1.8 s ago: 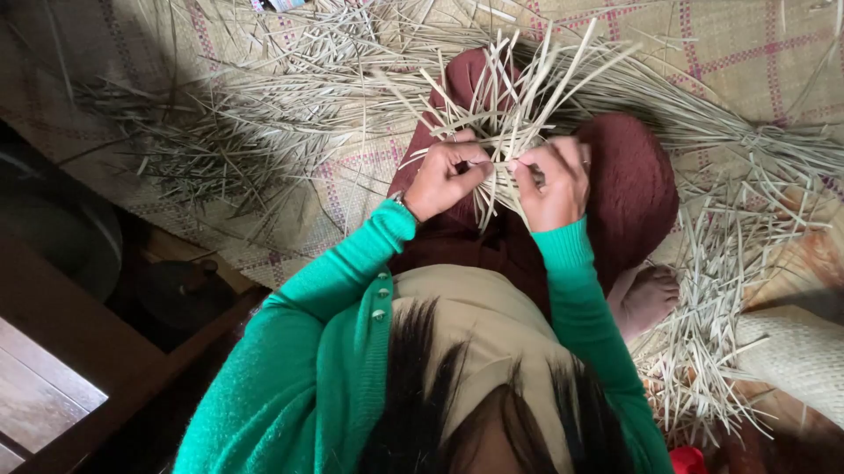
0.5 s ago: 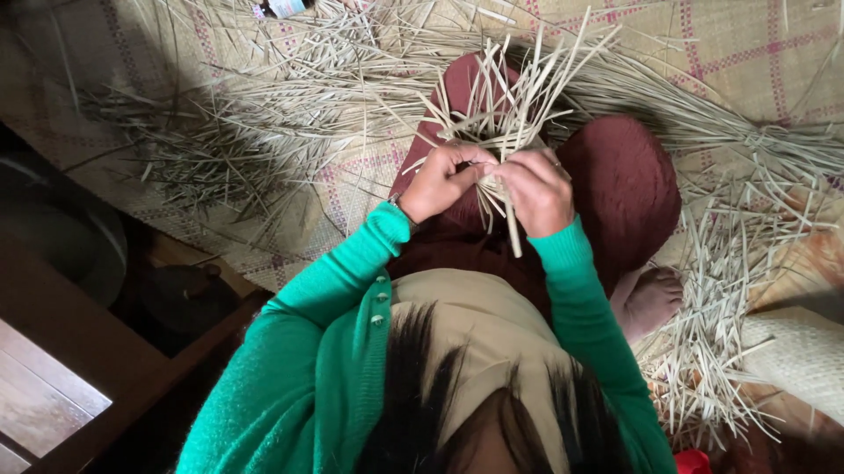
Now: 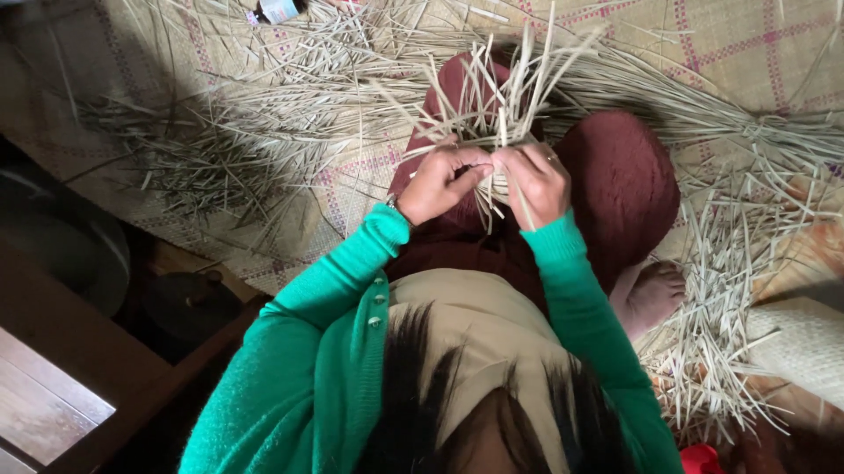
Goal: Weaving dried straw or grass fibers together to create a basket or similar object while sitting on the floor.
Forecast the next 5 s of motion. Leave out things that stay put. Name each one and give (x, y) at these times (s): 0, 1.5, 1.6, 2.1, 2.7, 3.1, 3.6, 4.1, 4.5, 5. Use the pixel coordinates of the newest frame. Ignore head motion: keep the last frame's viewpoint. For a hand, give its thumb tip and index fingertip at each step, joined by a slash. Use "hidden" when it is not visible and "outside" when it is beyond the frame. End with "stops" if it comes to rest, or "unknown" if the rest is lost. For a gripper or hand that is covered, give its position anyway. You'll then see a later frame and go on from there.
partly woven straw basket: (498, 145) (506, 148) (504, 148) (508, 152) (508, 151) (503, 153) (490, 154) (482, 148) (478, 146) (503, 141)
left hand: (488, 173)/(494, 172) (497, 174)/(497, 176) (491, 170)/(491, 169) (495, 173)/(492, 170) (500, 175)/(498, 177) (496, 173)/(496, 177) (483, 182)/(475, 175) (482, 177)/(468, 165) (487, 177)/(484, 169) (503, 157)/(495, 146)
right hand: (501, 156)/(494, 158) (507, 158)/(505, 162) (500, 172)/(499, 173) (512, 183)/(501, 180) (514, 150)/(511, 153) (508, 174)/(508, 183) (497, 176)/(492, 173) (482, 174)/(478, 162) (492, 179)/(495, 168) (521, 180)/(521, 180)

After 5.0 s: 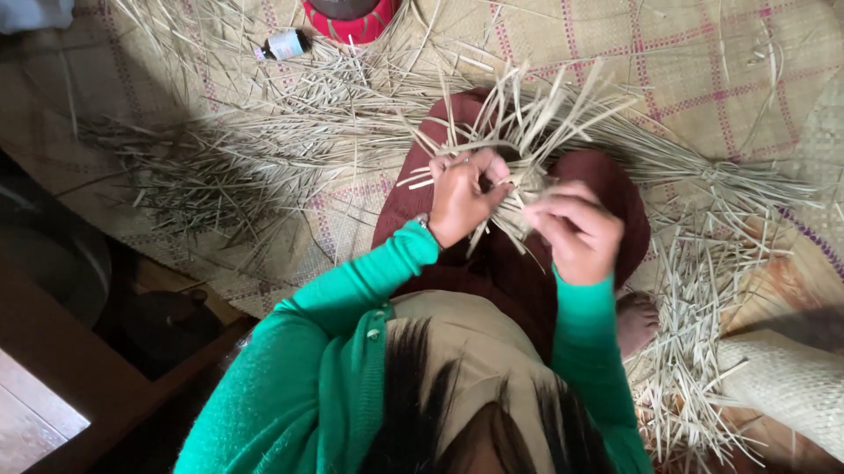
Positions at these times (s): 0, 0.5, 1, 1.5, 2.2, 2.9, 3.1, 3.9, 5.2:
partly woven straw basket: (514, 174) (502, 177) (498, 170) (496, 170) (495, 172) (495, 174) (495, 173) (495, 176) (500, 179)
left hand: (511, 189)/(505, 178) (470, 171)/(464, 136) (493, 194)/(504, 181) (475, 178)/(474, 183) (474, 186)/(476, 189) (474, 200)/(478, 200) (478, 198)/(479, 199) (481, 194)/(479, 201) (487, 201)/(482, 205)
right hand: (530, 212)/(530, 212) (501, 192)/(503, 187) (503, 190)/(502, 186) (473, 199)/(474, 197) (485, 200)/(478, 195) (492, 195)/(490, 194) (494, 194)/(496, 195) (512, 189)/(508, 189) (495, 197)/(494, 192)

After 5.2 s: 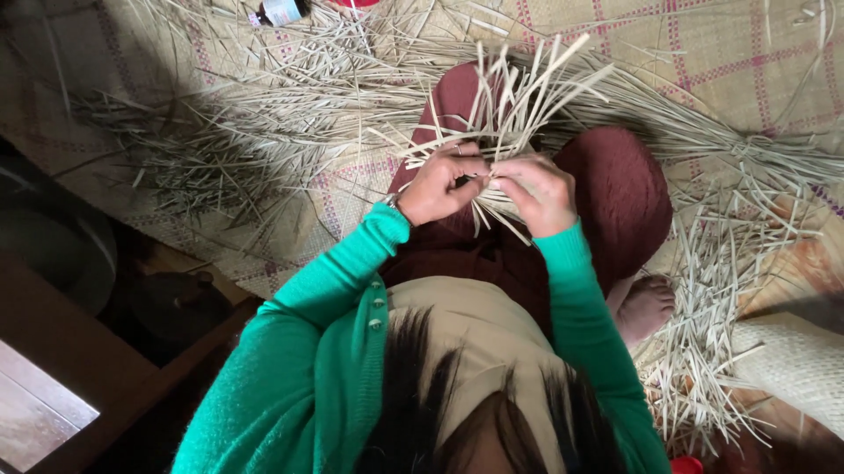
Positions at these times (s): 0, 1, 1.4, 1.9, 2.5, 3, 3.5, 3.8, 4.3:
left hand: (487, 182)/(482, 186) (490, 176)/(492, 175) (492, 191)/(490, 198) (495, 179)/(491, 180) (499, 177)/(493, 180) (496, 175)/(497, 177) (498, 190)/(491, 182) (500, 192)/(507, 177) (499, 162)/(487, 140)
right hand: (496, 178)/(494, 172) (509, 170)/(513, 163) (501, 172)/(508, 171) (506, 173)/(500, 175) (513, 167)/(525, 162) (507, 181)/(499, 184) (505, 187)/(505, 174) (508, 188)/(509, 188) (491, 193)/(504, 182)

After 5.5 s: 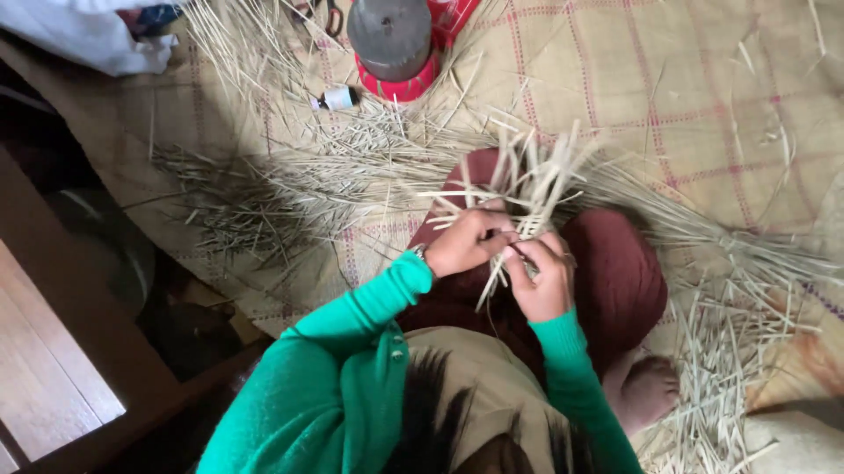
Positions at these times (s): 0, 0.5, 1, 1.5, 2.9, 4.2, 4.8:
right hand: (505, 252)/(511, 251) (512, 243)/(520, 240) (525, 242)/(523, 237) (530, 242)/(543, 243) (519, 244)/(524, 237) (520, 241)/(518, 232) (517, 239)/(518, 240)

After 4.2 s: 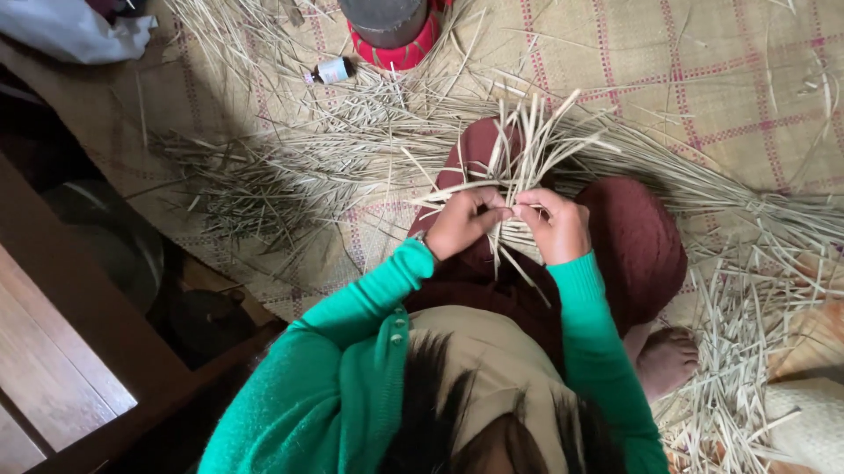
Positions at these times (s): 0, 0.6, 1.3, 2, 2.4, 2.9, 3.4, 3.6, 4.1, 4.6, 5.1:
partly woven straw basket: (517, 198) (518, 203) (529, 210) (535, 202) (531, 204) (520, 201) (524, 205) (526, 206) (529, 210) (523, 206) (536, 212)
left hand: (505, 217)/(505, 215) (507, 221)/(512, 222) (520, 229)/(520, 231) (519, 217)/(525, 218) (513, 219)/(500, 214) (518, 218)/(509, 205) (517, 230)/(521, 220) (524, 213)/(509, 191) (440, 164)/(444, 119) (500, 230)/(494, 219) (501, 228)/(500, 229)
right hand: (520, 213)/(517, 204) (516, 212)/(517, 212) (534, 219)/(525, 219) (532, 220)/(533, 220) (524, 218)/(521, 216) (521, 218)/(524, 216) (524, 224)/(518, 217) (530, 224)/(528, 222) (525, 226)/(527, 218) (523, 225)/(519, 226) (500, 240)/(498, 229)

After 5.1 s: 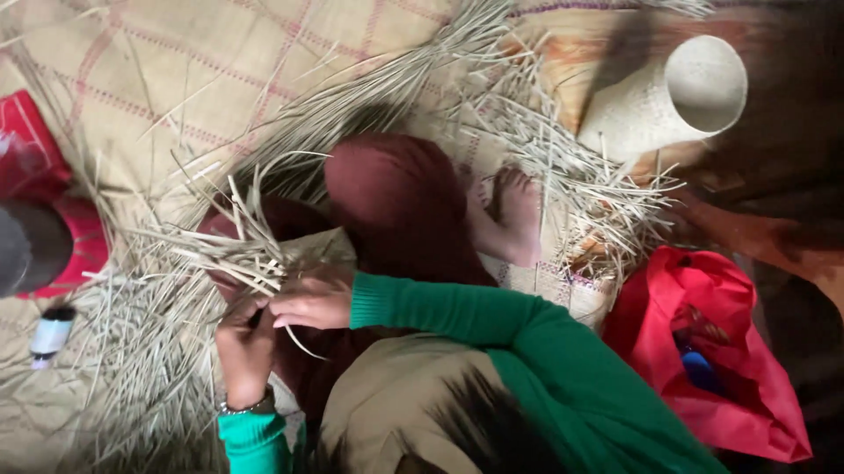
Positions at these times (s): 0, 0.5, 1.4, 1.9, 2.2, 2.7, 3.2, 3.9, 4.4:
partly woven straw basket: (280, 263) (260, 265) (268, 270) (269, 269) (272, 265) (269, 272) (269, 254) (282, 261) (285, 264)
left hand: (274, 302)/(275, 304) (264, 289)/(272, 285) (271, 299)/(268, 299) (266, 303)/(270, 305) (265, 302)/(270, 300) (261, 298)/(268, 307) (278, 289)/(280, 280) (288, 299)/(296, 295) (276, 310)/(279, 295)
right hand: (275, 320)/(268, 310) (286, 298)/(282, 289) (292, 281)/(285, 280) (287, 277)/(291, 274) (289, 270)/(296, 267) (290, 277)/(281, 279) (289, 279)/(276, 279) (286, 299)/(284, 301) (293, 305)/(265, 299)

